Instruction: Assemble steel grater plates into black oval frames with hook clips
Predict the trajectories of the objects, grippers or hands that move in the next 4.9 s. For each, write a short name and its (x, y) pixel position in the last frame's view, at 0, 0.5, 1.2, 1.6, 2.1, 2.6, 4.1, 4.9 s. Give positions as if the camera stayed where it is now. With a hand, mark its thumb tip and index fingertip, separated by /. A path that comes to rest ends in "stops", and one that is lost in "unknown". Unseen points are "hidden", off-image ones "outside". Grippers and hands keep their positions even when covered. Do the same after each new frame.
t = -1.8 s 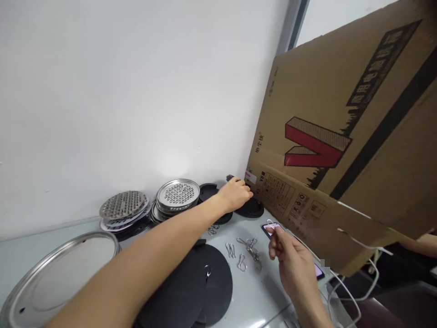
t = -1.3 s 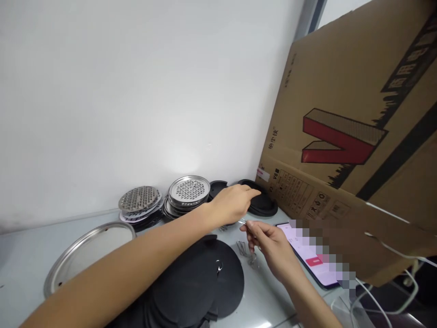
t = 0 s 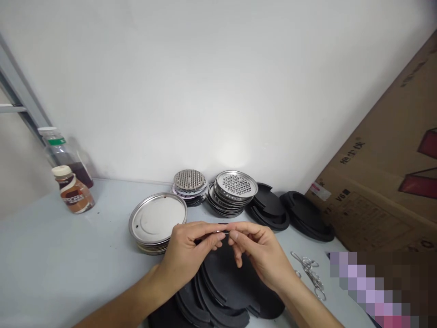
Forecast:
black oval frame: (229, 275) (229, 275) (229, 275) (229, 275) (232, 248) (214, 252) (213, 289) (213, 286)
metal hook clip: (225, 233) (226, 231) (309, 272) hidden hidden hidden hidden hidden
metal hook clip: (256, 266) (256, 266) (256, 266) (256, 266) (256, 266) (240, 216) (227, 237) (225, 232)
left hand: (223, 235)/(229, 229) (218, 238)/(230, 233) (299, 260)/(300, 267) (275, 274)/(284, 264) (235, 256)/(242, 253) (217, 210)/(215, 208) (221, 231)/(218, 249) (219, 229)/(219, 243)
right hand: (231, 232)/(222, 228) (230, 237)/(218, 238) (320, 278)/(309, 275) (299, 264)/(289, 258) (263, 256)/(251, 241) (248, 219)/(239, 211) (242, 240)/(228, 228) (240, 241)/(231, 228)

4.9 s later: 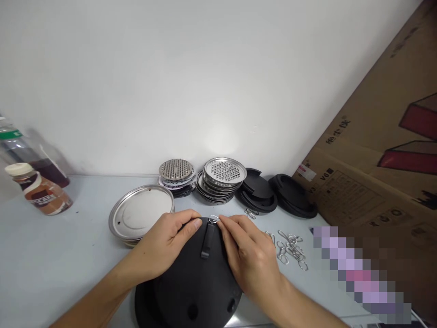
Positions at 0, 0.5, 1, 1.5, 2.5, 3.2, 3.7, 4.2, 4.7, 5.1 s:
black oval frame: (198, 275) (191, 271) (193, 270) (211, 277) (270, 181) stops
black oval frame: (254, 266) (254, 266) (254, 266) (254, 266) (254, 266) (254, 266) (254, 266) (254, 266) (254, 266) (244, 242)
metal hook clip: (214, 220) (207, 218) (207, 217) (219, 201) (271, 177) (216, 208) (216, 219) (210, 205) (270, 211) (288, 241)
left hand: (203, 219)/(205, 233) (198, 217)/(201, 229) (199, 215)/(198, 230) (211, 221)/(206, 238) (261, 173)/(267, 171) (210, 207)/(218, 202) (213, 217)/(220, 216) (210, 215)/(219, 205) (254, 225)/(258, 226) (299, 281)/(291, 253)
right hand: (226, 228)/(216, 216) (221, 224)/(212, 215) (217, 216)/(211, 222) (242, 203)/(236, 205) (281, 177)/(276, 181) (220, 213)/(214, 209) (218, 216)/(210, 211) (217, 209)/(207, 206) (279, 216)/(275, 214) (297, 245)/(292, 244)

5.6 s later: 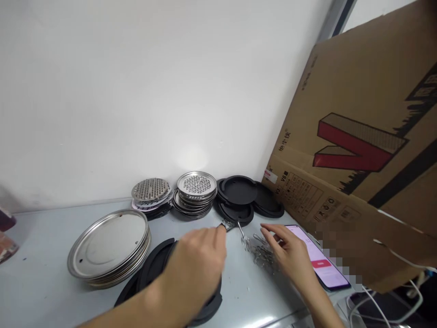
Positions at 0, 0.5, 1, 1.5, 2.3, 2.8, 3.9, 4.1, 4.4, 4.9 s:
black oval frame: (212, 241) (160, 284) (163, 294) (177, 278) (269, 197) stops
metal hook clip: hidden (186, 227) (186, 235) (189, 226) (269, 243) (218, 212) (182, 235) (184, 234) (215, 223) (271, 245)
left hand: (216, 245)/(222, 239) (160, 224)/(165, 236) (163, 238)/(172, 245) (170, 237)/(175, 228) (275, 190)/(274, 194) (219, 195)/(223, 192) (179, 237)/(182, 228) (180, 239)/(186, 233) (188, 233)/(189, 234) (239, 244)/(244, 245)
right hand: (262, 230)/(258, 228) (190, 227)/(181, 224) (194, 242)/(184, 239) (197, 217)/(185, 228) (271, 244)/(265, 248) (221, 210)/(220, 212) (187, 235)/(182, 234) (186, 230)/(177, 228) (222, 226)/(217, 228) (275, 248)/(269, 246)

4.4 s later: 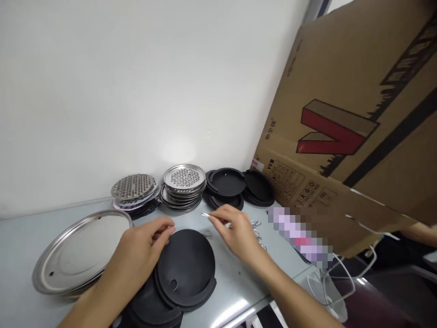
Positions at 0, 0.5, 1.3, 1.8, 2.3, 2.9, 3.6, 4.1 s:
black oval frame: (186, 268) (186, 268) (194, 253) (174, 227) (158, 232) (155, 238) (155, 248) (162, 315)
metal hook clip: (206, 215) (260, 230) hidden hidden hidden hidden hidden hidden
metal hook clip: hidden hidden hidden hidden (188, 200) (188, 200) (179, 209) (162, 253)
left hand: (177, 229)/(178, 229) (230, 233)/(234, 233) (191, 283)/(198, 264) (178, 239)/(180, 222) (121, 245)/(143, 217) (113, 237)/(132, 218) (117, 236)/(132, 218) (163, 252)/(169, 248)
right hand: (212, 217)/(207, 220) (263, 232)/(258, 231) (208, 263)/(190, 245) (220, 210)/(218, 213) (220, 225)/(219, 226) (235, 239)/(236, 222) (182, 214)/(182, 223) (175, 253)/(161, 257)

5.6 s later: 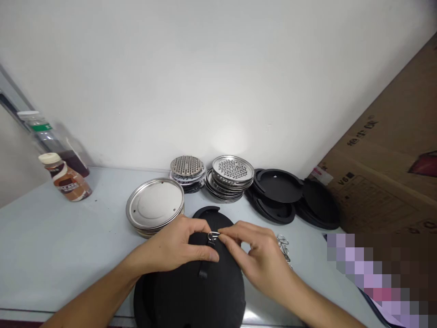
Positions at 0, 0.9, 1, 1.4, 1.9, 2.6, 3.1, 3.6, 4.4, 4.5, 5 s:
black oval frame: (201, 290) (266, 222) (270, 211) (305, 216) (321, 198) (332, 201) stops
black oval frame: (215, 221) (215, 221) (215, 221) (215, 221) (220, 236) (213, 261) (211, 265) (207, 264) (205, 267) (205, 267) (207, 274)
metal hook clip: (213, 236) (289, 237) (291, 242) hidden hidden hidden hidden hidden hidden hidden hidden
metal hook clip: hidden hidden hidden hidden hidden (246, 242) (249, 245) (245, 244) (248, 254) (248, 257) (253, 268)
left hand: (222, 255)/(211, 248) (272, 225)/(272, 220) (298, 225)/(305, 221) (270, 235)/(301, 220) (212, 275)/(225, 239) (217, 217)/(216, 208) (215, 222)/(220, 216) (212, 219)/(216, 211) (212, 225)/(219, 219) (212, 226)/(219, 219) (213, 233)/(223, 227)
right hand: (223, 236)/(216, 238) (294, 230)/(291, 242) (296, 241)/(294, 252) (322, 206)/(312, 190) (331, 176)/(344, 173) (246, 232)/(236, 198) (237, 228)/(227, 216) (242, 226)/(238, 229) (258, 260)/(248, 260) (258, 270)/(250, 266) (257, 269)/(241, 254)

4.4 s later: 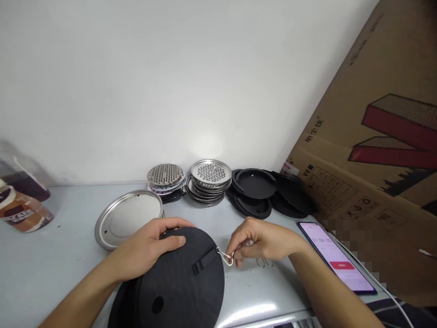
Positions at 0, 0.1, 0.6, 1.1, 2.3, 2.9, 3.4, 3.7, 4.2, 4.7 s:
black oval frame: (180, 281) (180, 281) (180, 288) (178, 295) (179, 292) (182, 271) (184, 271) (191, 279) (187, 283) (180, 277)
metal hook clip: (226, 258) (226, 261) (229, 271) (232, 274) (224, 264) (220, 221) (218, 230) (211, 231) (210, 231) (204, 226)
left hand: (188, 235)/(197, 227) (188, 235)/(197, 227) (190, 243)/(200, 234) (191, 253)/(202, 248) (187, 249)/(203, 242) (180, 221)/(189, 209) (184, 226)/(192, 214) (193, 234)/(202, 229) (193, 232)/(191, 246) (189, 228)/(186, 243)
right hand: (236, 262)/(228, 263) (235, 272)/(229, 269) (233, 271)/(218, 259) (237, 267)/(219, 260) (232, 261)/(214, 263) (228, 223)/(230, 229) (224, 236)/(211, 228) (223, 237)/(207, 226) (222, 239)/(210, 229) (210, 229)/(202, 232)

